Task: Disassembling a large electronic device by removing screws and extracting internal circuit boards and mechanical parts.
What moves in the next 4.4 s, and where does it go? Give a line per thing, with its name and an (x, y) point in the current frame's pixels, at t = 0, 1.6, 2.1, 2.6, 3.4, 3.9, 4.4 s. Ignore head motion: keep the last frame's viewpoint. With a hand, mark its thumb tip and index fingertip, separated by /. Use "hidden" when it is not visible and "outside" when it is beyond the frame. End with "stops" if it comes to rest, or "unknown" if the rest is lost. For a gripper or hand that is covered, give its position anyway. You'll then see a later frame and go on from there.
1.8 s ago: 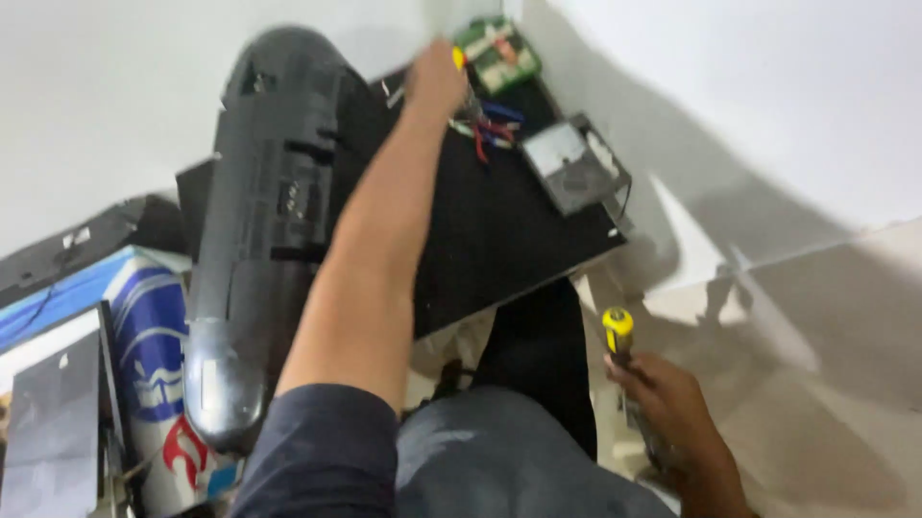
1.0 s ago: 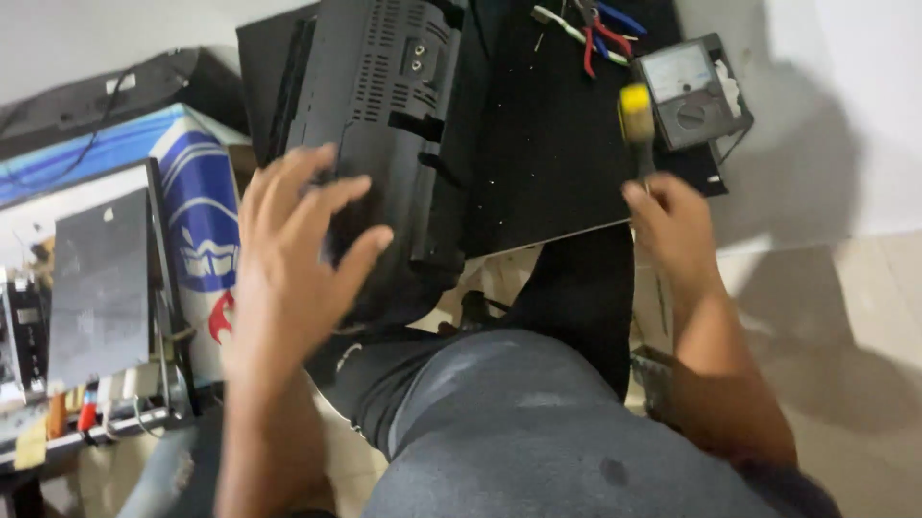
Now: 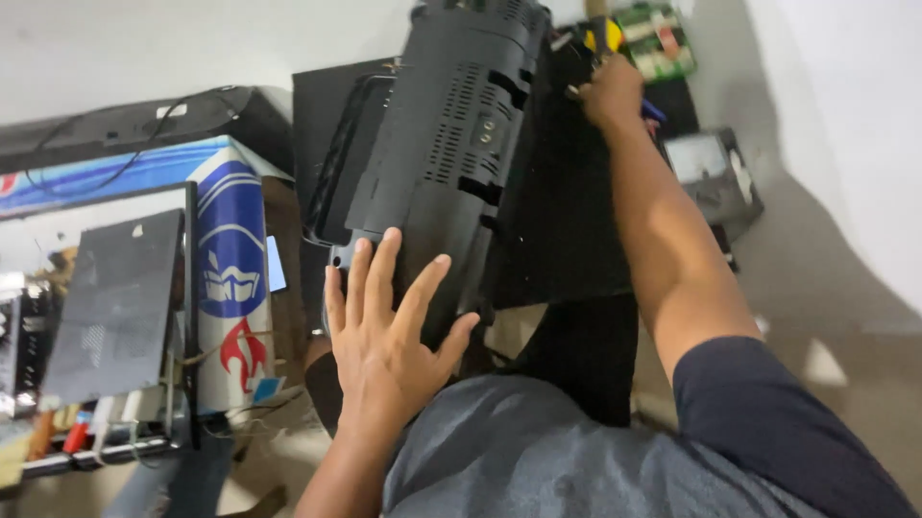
black boombox radio: (447, 151) (483, 173) (478, 171) (456, 176) (482, 103) (460, 228) (440, 174)
long yellow-and-black screwdriver: (602, 52) hidden hidden (270, 264) (280, 253) (209, 237) hidden
left hand: (471, 310)/(444, 261) (410, 387)/(295, 332) (421, 383)/(305, 340) (422, 383)/(311, 335) (419, 383)/(308, 338) (421, 385)/(314, 333) (423, 383)/(315, 323)

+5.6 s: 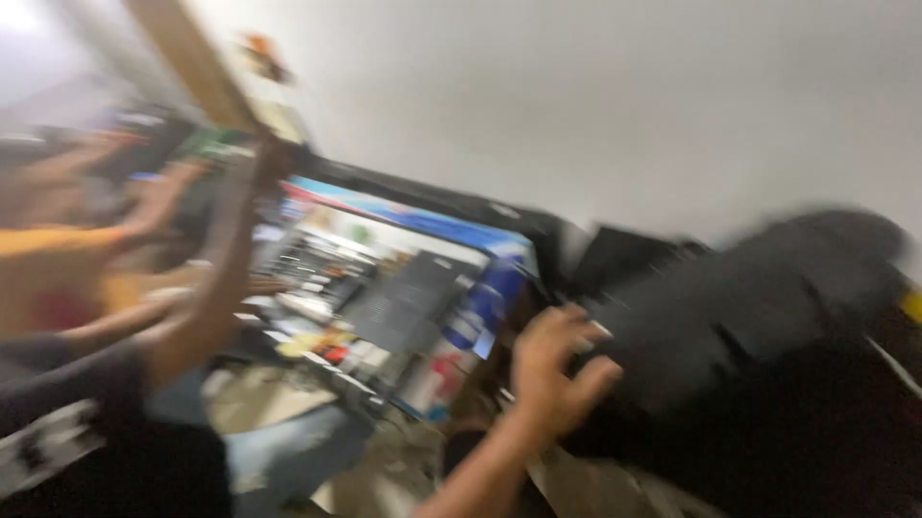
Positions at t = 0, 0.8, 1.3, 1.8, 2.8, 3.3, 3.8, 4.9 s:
black boombox radio: (735, 317) (748, 328) (744, 331) (740, 327) (737, 323) (695, 357) (690, 348) (683, 343)
left hand: (622, 365)/(608, 334) (628, 369)/(616, 345) (636, 377)/(617, 348) (634, 375)/(617, 348) (634, 375)/(616, 348) (635, 376)/(618, 350) (633, 379)/(617, 355) (630, 384)/(609, 357)

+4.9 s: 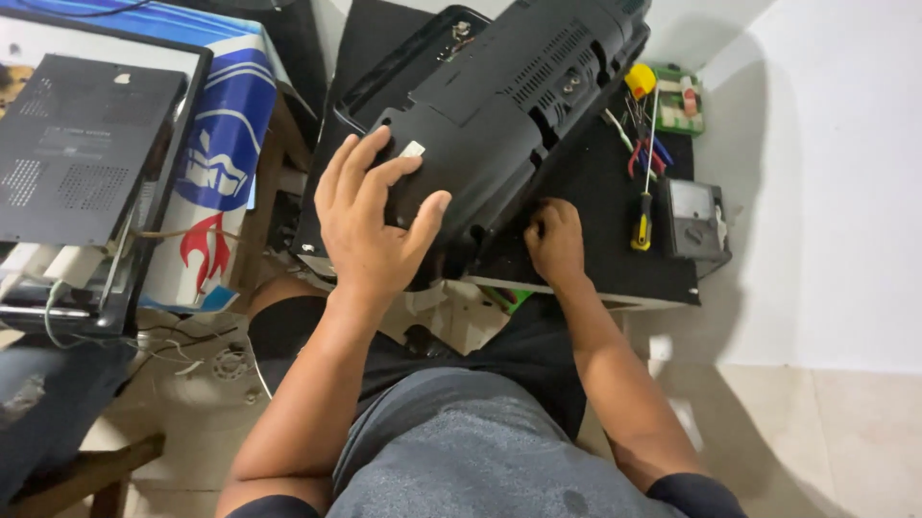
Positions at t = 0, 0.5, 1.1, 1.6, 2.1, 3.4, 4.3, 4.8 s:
black boombox radio: (497, 122) (512, 119) (490, 146) (554, 134) (584, 158) (567, 191) (525, 193) (520, 203)
small circuit board with knobs and sliders: (461, 32) hidden hidden (505, 53) (516, 47) (587, 56) (621, 122) (602, 165)
left hand: (445, 189)/(414, 161) (433, 208)/(364, 152) (426, 203)/(364, 138) (495, 282)/(435, 208) (517, 328)/(471, 252) (456, 328)/(421, 217) (470, 155)/(404, 63) (432, 131)/(423, 112)
right hand: (531, 224)/(536, 221) (530, 223)/(536, 223) (544, 209)/(553, 214) (676, 112)/(632, 95) (706, 109)/(637, 101) (684, 190)/(630, 200) (547, 282)/(537, 265) (532, 294)/(535, 282)

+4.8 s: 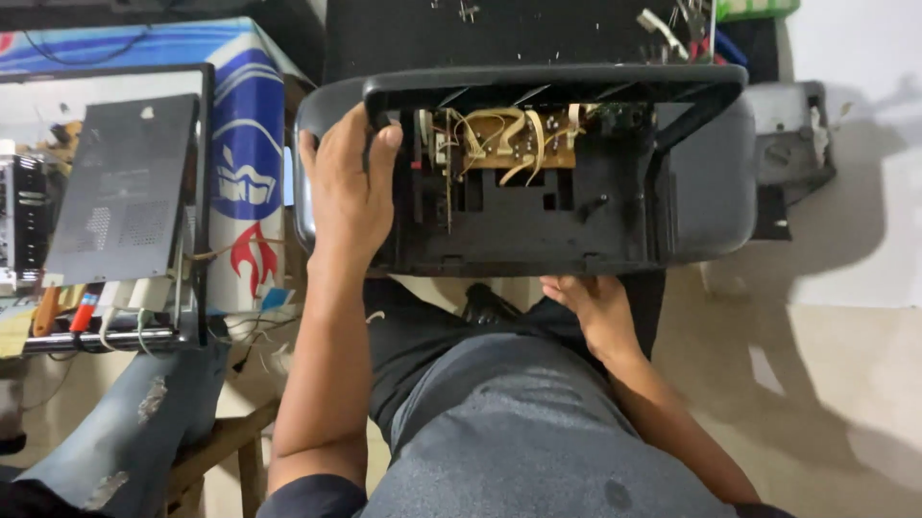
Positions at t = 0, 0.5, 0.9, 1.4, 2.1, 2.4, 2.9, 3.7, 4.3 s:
black boombox radio: (526, 180) (524, 149) (517, 168) (529, 165) (512, 164) (516, 156) (535, 154) (525, 163) (506, 160)
small circuit board with knobs and sliders: (619, 118) (622, 118) (612, 137) (620, 129) (613, 124) stops
left hand: (396, 130)/(386, 106) (408, 175)/(397, 134) (421, 203)/(396, 147) (407, 170)/(401, 144) (396, 83)/(395, 105) (389, 89)/(387, 75) (375, 105)/(355, 112) (431, 144)/(432, 126) (440, 150)/(431, 112)
right hand: (560, 273)/(568, 255) (718, 273)/(667, 248) (704, 237)/(705, 232) (704, 239)/(707, 206) (738, 85)/(744, 55) (703, 95)/(719, 69) (676, 97)/(675, 90) (695, 93)/(687, 98) (694, 98)/(689, 102)

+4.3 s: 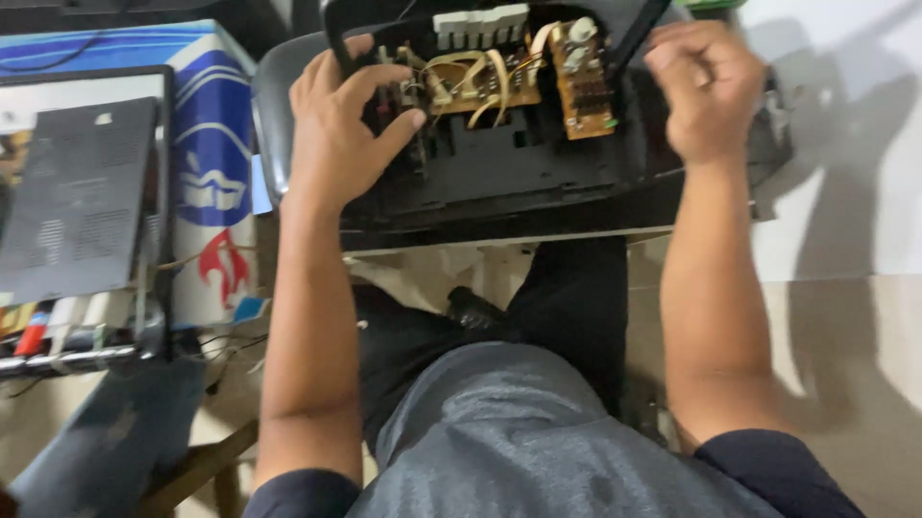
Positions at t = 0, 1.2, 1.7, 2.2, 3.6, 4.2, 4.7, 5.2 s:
left hand: (416, 112)/(404, 73) (402, 112)/(394, 88) (404, 112)/(396, 91) (404, 113)/(397, 96) (397, 110)/(395, 87) (400, 103)/(397, 86) stops
right hand: (662, 49)/(657, 55) (586, 128)/(593, 79) (590, 121)/(618, 60) (596, 119)/(632, 48) (589, 127)/(611, 66) (660, 50)/(668, 43) (698, 52)/(644, 89) (708, 56)/(659, 81)

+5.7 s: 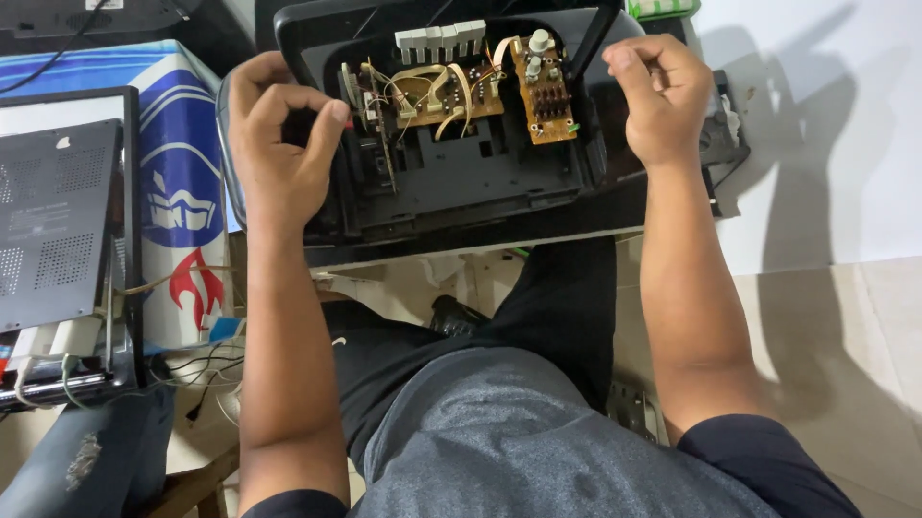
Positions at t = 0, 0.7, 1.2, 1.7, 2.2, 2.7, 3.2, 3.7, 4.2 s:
left hand: (340, 101)/(328, 108) (508, 90)/(508, 79) (526, 70)/(533, 80) (516, 71)/(526, 82) (523, 88)/(524, 86) (513, 86)/(518, 84) (503, 80)/(511, 75) (506, 85)/(511, 77) (510, 90)/(513, 78)

